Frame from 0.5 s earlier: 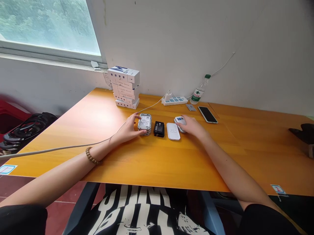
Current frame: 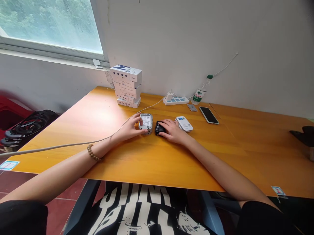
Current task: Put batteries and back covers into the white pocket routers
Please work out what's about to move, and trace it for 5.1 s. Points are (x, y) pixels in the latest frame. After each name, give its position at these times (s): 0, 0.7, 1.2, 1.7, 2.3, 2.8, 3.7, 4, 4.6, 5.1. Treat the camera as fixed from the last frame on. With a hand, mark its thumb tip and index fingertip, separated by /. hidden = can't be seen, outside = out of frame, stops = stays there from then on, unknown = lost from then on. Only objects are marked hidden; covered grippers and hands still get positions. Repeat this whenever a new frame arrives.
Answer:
open white pocket router: (146, 121) (156, 155) (157, 153) stops
black battery: (160, 127) (166, 125) (157, 147) (156, 146) (156, 148) (156, 147) hidden hidden hidden hidden
white back cover: (174, 131) (174, 131) (174, 131) (174, 131) (174, 131) (174, 130) (156, 144) (157, 145) (156, 149) (155, 149)
left hand: (147, 131)/(141, 127) (155, 171)/(160, 144) (157, 172)/(159, 140) (157, 170)/(159, 137) (158, 168)/(158, 140) (157, 166)/(159, 139) (157, 167)/(159, 139) (156, 167)/(159, 139) stops
right hand: (159, 133)/(158, 123) (163, 133)/(167, 125) (158, 156)/(161, 150) (153, 151)/(155, 144) (156, 149)/(160, 152) (170, 136)/(170, 138) (160, 156)/(160, 153) (159, 141)/(160, 136) (159, 144)/(153, 141) (159, 148)/(156, 147)

